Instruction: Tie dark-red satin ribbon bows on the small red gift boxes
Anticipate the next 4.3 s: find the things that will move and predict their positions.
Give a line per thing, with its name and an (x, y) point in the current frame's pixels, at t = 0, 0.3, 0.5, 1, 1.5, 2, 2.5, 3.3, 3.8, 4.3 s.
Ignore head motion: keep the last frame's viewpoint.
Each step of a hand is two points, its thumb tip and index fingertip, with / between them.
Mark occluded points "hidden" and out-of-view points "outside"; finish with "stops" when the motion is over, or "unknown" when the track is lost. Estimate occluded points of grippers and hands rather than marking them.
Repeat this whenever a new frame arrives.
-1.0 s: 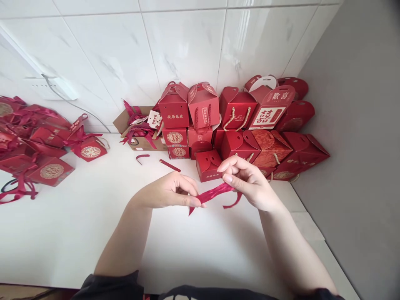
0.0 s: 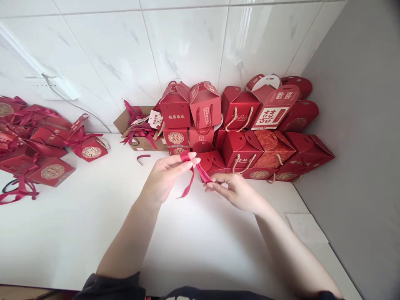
dark-red satin ribbon: (198, 167) (191, 166) (198, 169) (224, 206) (200, 169) (201, 174) (231, 197) (203, 167) (215, 178) (211, 184)
left hand: (190, 163)/(191, 155) (189, 164)/(191, 152) (199, 177)/(201, 155) (217, 229)/(232, 217) (202, 182)/(209, 159) (196, 167)/(205, 158) (212, 219)/(240, 217) (203, 174)/(210, 155) (200, 178)/(220, 165) (209, 193)/(216, 180)
right hand: (209, 184)/(207, 192) (209, 198)/(212, 207) (218, 226)/(215, 232) (246, 172)/(233, 180) (212, 186)/(208, 193) (211, 220)/(204, 230) (236, 167)/(224, 163) (208, 186)/(206, 195) (213, 202)/(216, 219) unknown

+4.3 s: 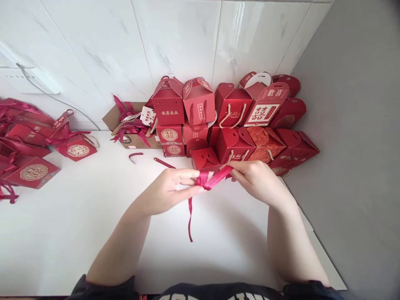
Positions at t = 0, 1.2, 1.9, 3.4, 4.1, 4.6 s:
dark-red satin ribbon: (205, 181) (195, 181) (186, 167) (237, 214) (237, 199) (233, 202)
small red gift box: (204, 159) (204, 159) (204, 159) (205, 189) (207, 187) (203, 188)
left hand: (203, 189)/(210, 177) (185, 182)/(195, 190) (112, 146)/(130, 157) (199, 187)/(199, 196) (207, 197)/(201, 205) (204, 205)/(208, 204)

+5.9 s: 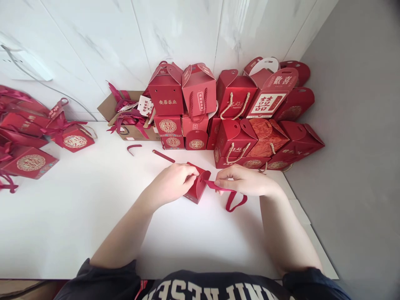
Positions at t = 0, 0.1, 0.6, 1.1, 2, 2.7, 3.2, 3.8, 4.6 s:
dark-red satin ribbon: (231, 198) (231, 198) (230, 198) (214, 181) (236, 177) (236, 178) (212, 194) (203, 182) (197, 183)
small red gift box: (197, 184) (196, 184) (196, 184) (194, 187) (187, 185) (188, 188) (190, 187) (190, 185) (189, 189)
left hand: (195, 176)/(197, 185) (195, 177)/(197, 184) (196, 180)/(196, 187) (196, 173)/(195, 179) (174, 170)/(183, 171) (189, 168)/(188, 174) (181, 167)/(180, 173) (164, 162)/(165, 157) (182, 181)/(167, 185)
right hand: (216, 183)/(220, 195) (213, 182)/(217, 194) (212, 184)/(217, 195) (208, 170)/(211, 176) (195, 181)/(195, 182) (195, 178)/(193, 178) (196, 172)/(195, 174) (209, 176)/(216, 183) (202, 187)/(210, 190)

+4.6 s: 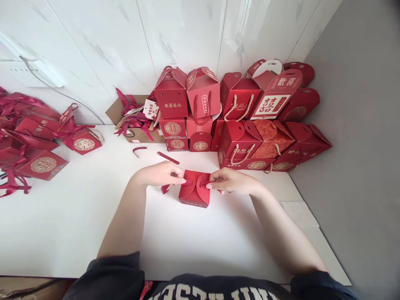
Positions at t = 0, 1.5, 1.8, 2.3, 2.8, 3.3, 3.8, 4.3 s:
dark-red satin ribbon: (202, 183) (211, 177) (201, 169) (201, 166) (206, 161) (207, 171) (216, 168) (212, 163)
small red gift box: (195, 189) (195, 213) (195, 213) (195, 213) (195, 213) (207, 207) (209, 204) (209, 203)
left hand: (187, 182)/(173, 185) (193, 156)/(185, 122) (200, 145)/(197, 140) (206, 139)/(196, 138) (207, 190)/(208, 178) (209, 200)/(215, 195) (208, 196)/(211, 192) (211, 196)/(210, 195)
right hand: (207, 188)/(216, 191) (232, 143)/(249, 114) (211, 156)/(212, 150) (216, 146)/(217, 141) (218, 133)/(227, 145) (213, 136)/(220, 147) (227, 128)/(235, 141) (226, 112)/(225, 121)

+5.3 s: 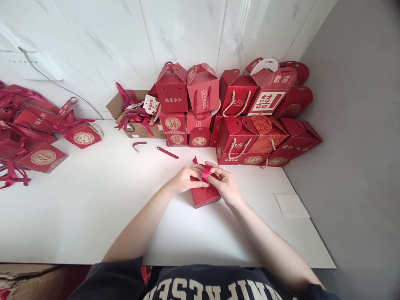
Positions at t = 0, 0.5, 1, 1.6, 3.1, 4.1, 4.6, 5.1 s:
dark-red satin ribbon: (206, 172) (217, 174) (201, 185) (207, 178) (194, 186) (206, 199) (208, 196) (208, 191)
small red gift box: (206, 193) (206, 191) (214, 190) (213, 188) (200, 192) (203, 191) stops
left hand: (209, 187)/(210, 185) (209, 180)/(210, 185) (212, 178)/(201, 188) (206, 188)/(198, 187) (203, 186)/(202, 187) (201, 182)/(203, 184) stops
right hand: (207, 175)/(206, 176) (240, 167)/(239, 167) (166, 205)/(163, 209) (162, 207)/(163, 206) (212, 201)/(209, 204) (209, 183)/(205, 182) (213, 182)/(209, 178) (212, 184)/(209, 178)

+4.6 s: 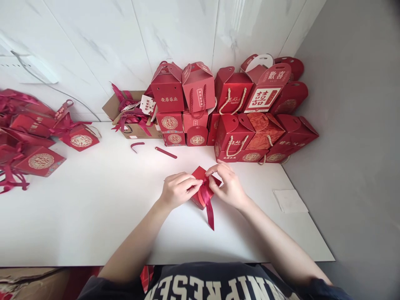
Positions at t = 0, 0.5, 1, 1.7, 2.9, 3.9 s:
dark-red satin ribbon: (207, 194) (206, 190) (202, 189) (210, 183) (210, 186) (204, 186)
left hand: (198, 182)/(200, 184) (198, 182)/(200, 184) (199, 182)/(202, 183) (200, 182)/(203, 183) (197, 186)/(204, 186) (194, 183)/(183, 195)
right hand: (212, 181)/(207, 177) (210, 182)/(207, 177) (229, 180)/(225, 175) (223, 182)/(222, 177) (209, 177)/(206, 189) (212, 178)/(220, 187)

